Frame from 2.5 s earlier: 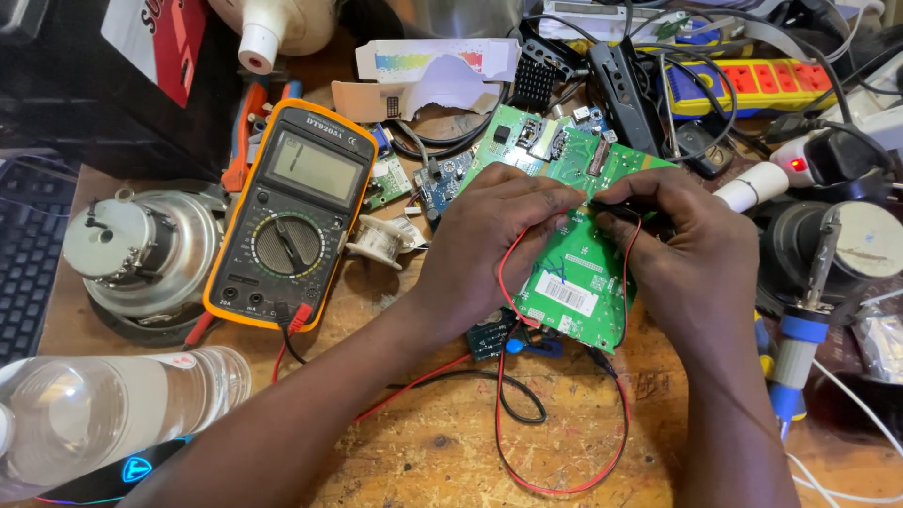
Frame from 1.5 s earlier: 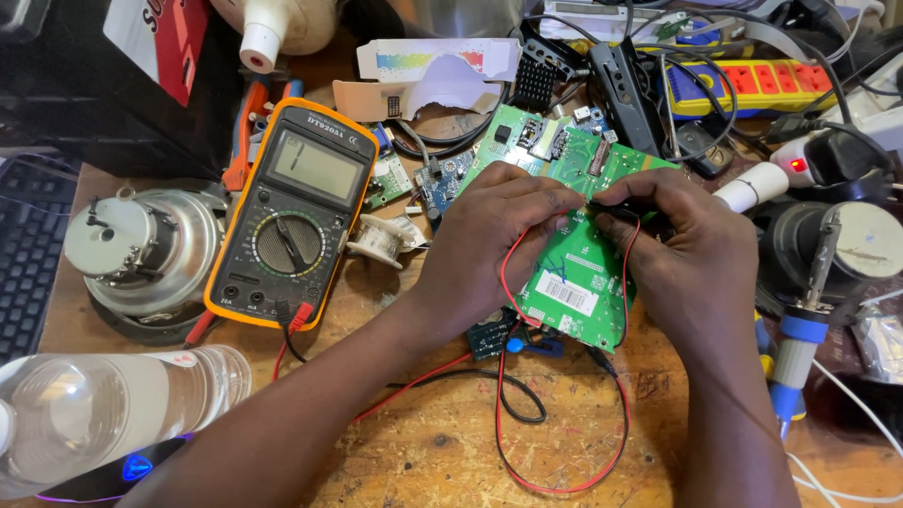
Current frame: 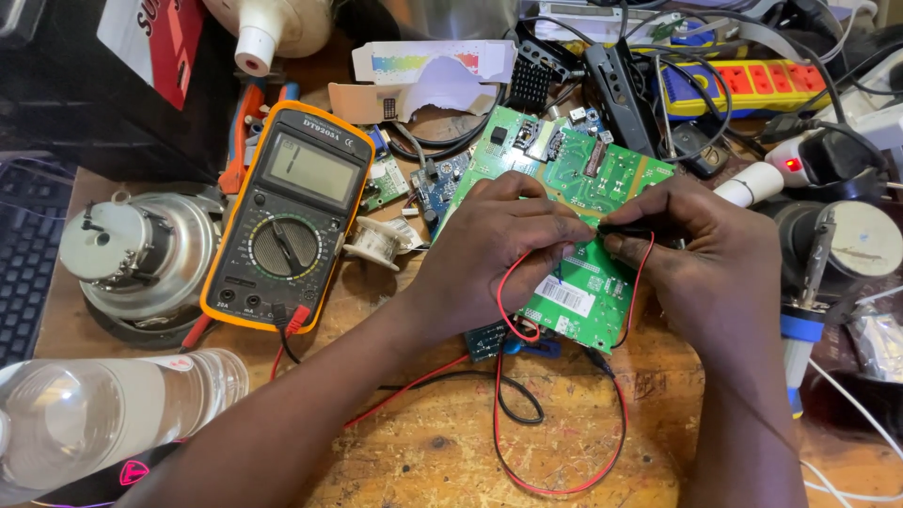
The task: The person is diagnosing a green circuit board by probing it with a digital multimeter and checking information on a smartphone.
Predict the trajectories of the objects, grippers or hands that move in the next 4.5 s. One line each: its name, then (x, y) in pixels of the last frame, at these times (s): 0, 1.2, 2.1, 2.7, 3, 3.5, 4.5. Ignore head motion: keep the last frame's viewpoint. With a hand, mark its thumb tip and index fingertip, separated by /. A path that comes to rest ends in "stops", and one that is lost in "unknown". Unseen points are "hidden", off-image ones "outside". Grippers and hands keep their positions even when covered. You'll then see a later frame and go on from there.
green circuit board: (567, 229) (567, 229) (567, 229) (567, 229) (567, 229) (569, 235) (692, 115)
red multimeter probe: (557, 243) (556, 242) (558, 243) (556, 244) (532, 202) (463, 228) (483, 193)
black multimeter probe: (626, 230) (629, 226) (627, 230) (627, 228) (644, 207) (680, 237) hidden
left hand: (566, 247)/(591, 236) (570, 245)/(586, 239) (570, 249)/(591, 239) (569, 253)/(587, 245) (542, 212)/(551, 202) (464, 217)/(488, 196) (567, 205)/(575, 137)
right hand: (611, 243)/(615, 223) (616, 238)/(623, 220) (613, 245)/(618, 225) (613, 238)/(618, 223) (624, 214)/(636, 196) (719, 239)/(664, 222) (791, 177)/(746, 109)

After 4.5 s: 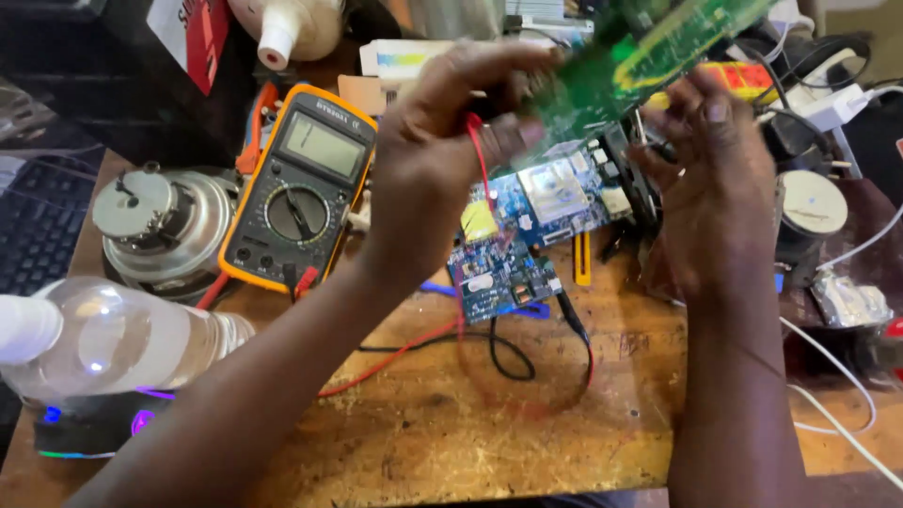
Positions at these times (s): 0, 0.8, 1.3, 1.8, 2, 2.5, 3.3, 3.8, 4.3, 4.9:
green circuit board: (642, 63) (613, 96) (605, 81) (590, 94) stops
red multimeter probe: (474, 124) (476, 175) (476, 194) stops
left hand: (543, 129)/(545, 58) (498, 157)/(517, 144) (508, 150)/(499, 111) (484, 143)/(483, 82) (489, 140)/(476, 85) (483, 130)/(477, 91) (474, 145)/(480, 87) (485, 138)/(480, 91) stops
right hand: (722, 104)/(692, 72) (709, 143)/(711, 136) (679, 172)/(723, 91) (640, 137)/(643, 127) (636, 134)/(640, 117) (637, 133)/(647, 109) (634, 134)/(647, 111) (635, 136)/(641, 115) (636, 133)/(654, 106) (637, 135)/(643, 113)

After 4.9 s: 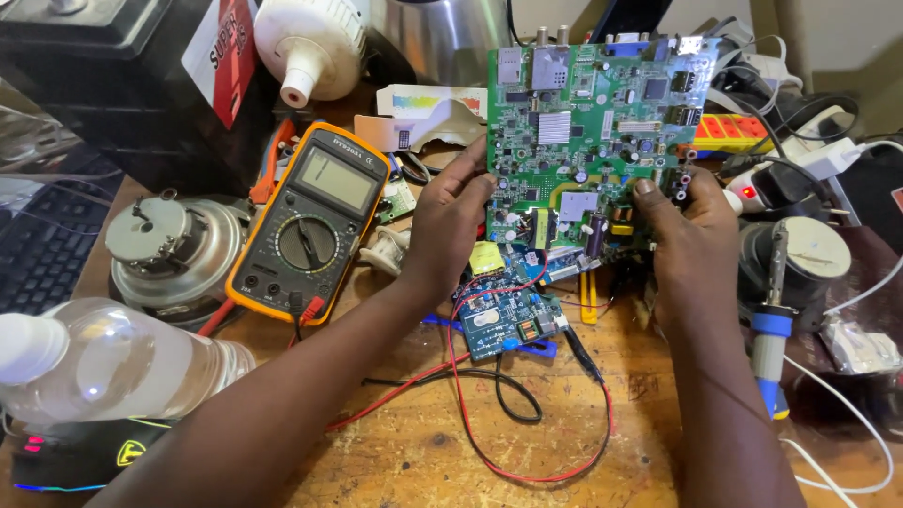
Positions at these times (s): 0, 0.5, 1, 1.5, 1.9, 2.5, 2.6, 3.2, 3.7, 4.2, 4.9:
green circuit board: (590, 144) (591, 145) (592, 145) (592, 146) (591, 146) (601, 153) stops
right hand: (639, 181)/(644, 161) (640, 180)/(643, 157) (642, 181)/(644, 167) (640, 181)/(645, 159) (658, 171)/(653, 175) (670, 159)/(661, 179) (663, 157)/(657, 177) (650, 161)/(653, 171) (662, 153)/(662, 174) (656, 159)/(662, 184) (642, 166)/(664, 173)

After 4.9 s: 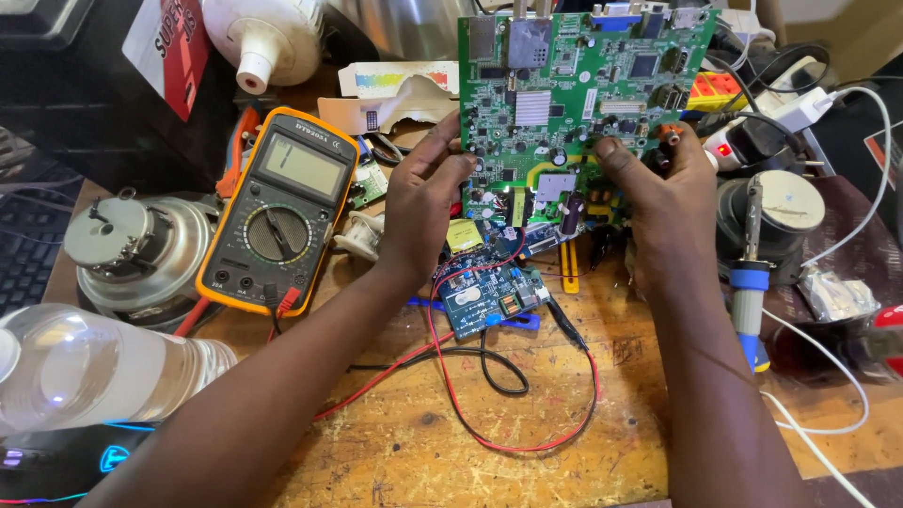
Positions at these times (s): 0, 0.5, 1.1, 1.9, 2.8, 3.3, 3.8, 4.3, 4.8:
right hand: (608, 126)/(632, 133) (621, 137)/(638, 138) (604, 133)/(639, 125) (601, 136)/(664, 122) (624, 149)/(640, 119) (619, 155)/(657, 115) (616, 154)/(644, 118) (621, 154)/(638, 123) (627, 151)/(637, 118)

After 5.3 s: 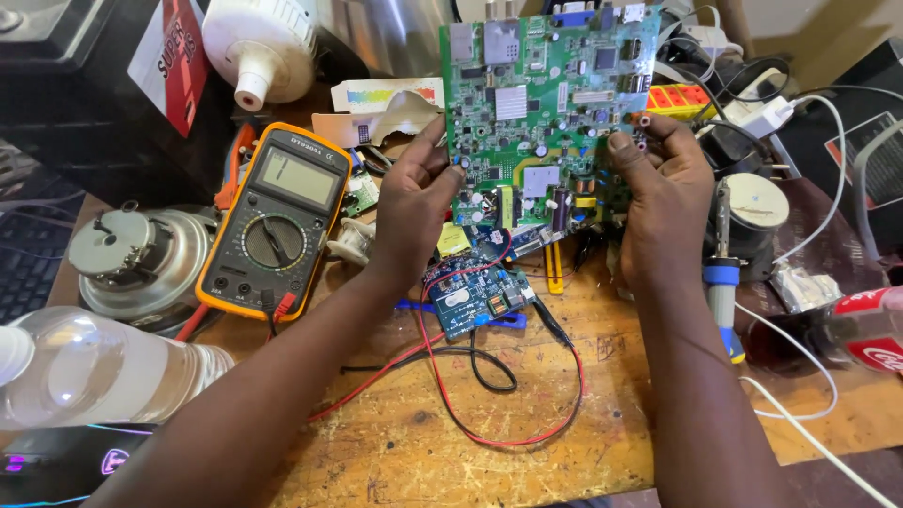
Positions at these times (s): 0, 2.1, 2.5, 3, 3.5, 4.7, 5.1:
green circuit board: (546, 121) (511, 205) (498, 212) stops
black smartphone: hidden hidden (456, 155) (468, 157) (464, 152) (481, 115) (485, 119)
right hand: (616, 130)/(633, 115) (560, 177)/(569, 173) (577, 73)/(579, 85) (553, 29)/(556, 5) (562, 41)/(553, 17) (516, 148)/(518, 103) (493, 203)/(524, 85)

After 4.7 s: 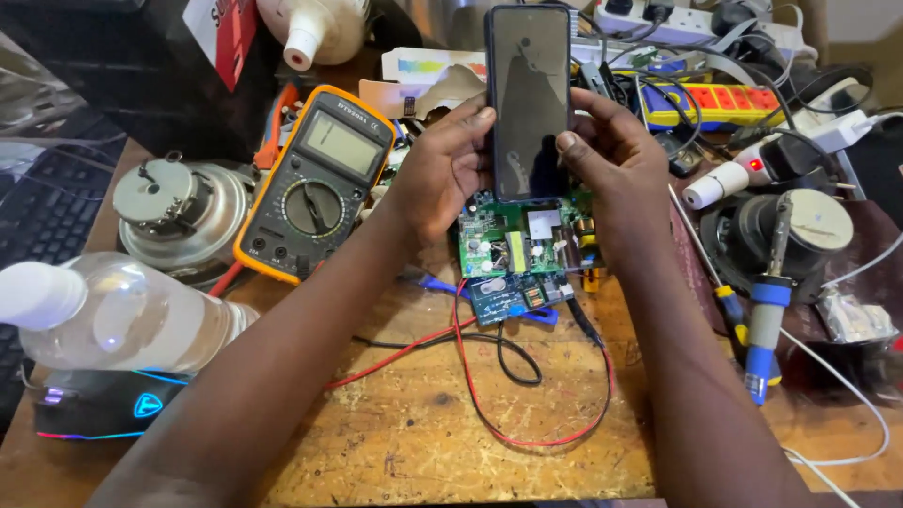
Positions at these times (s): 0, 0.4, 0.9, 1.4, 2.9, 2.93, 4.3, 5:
left hand: (495, 116)/(520, 99) (489, 121)/(516, 102) (490, 120)/(516, 99) (489, 138)/(517, 98) (492, 136)/(517, 96) (491, 136)/(517, 97) (484, 134)/(506, 95) (483, 135)/(508, 94)
right hand: (562, 142)/(570, 94) (530, 199)/(579, 75) (569, 143)/(580, 88) (594, 133)/(585, 114) (583, 155)/(541, 141) (584, 155)/(542, 142) (572, 153)/(581, 108) (536, 194)/(567, 87)

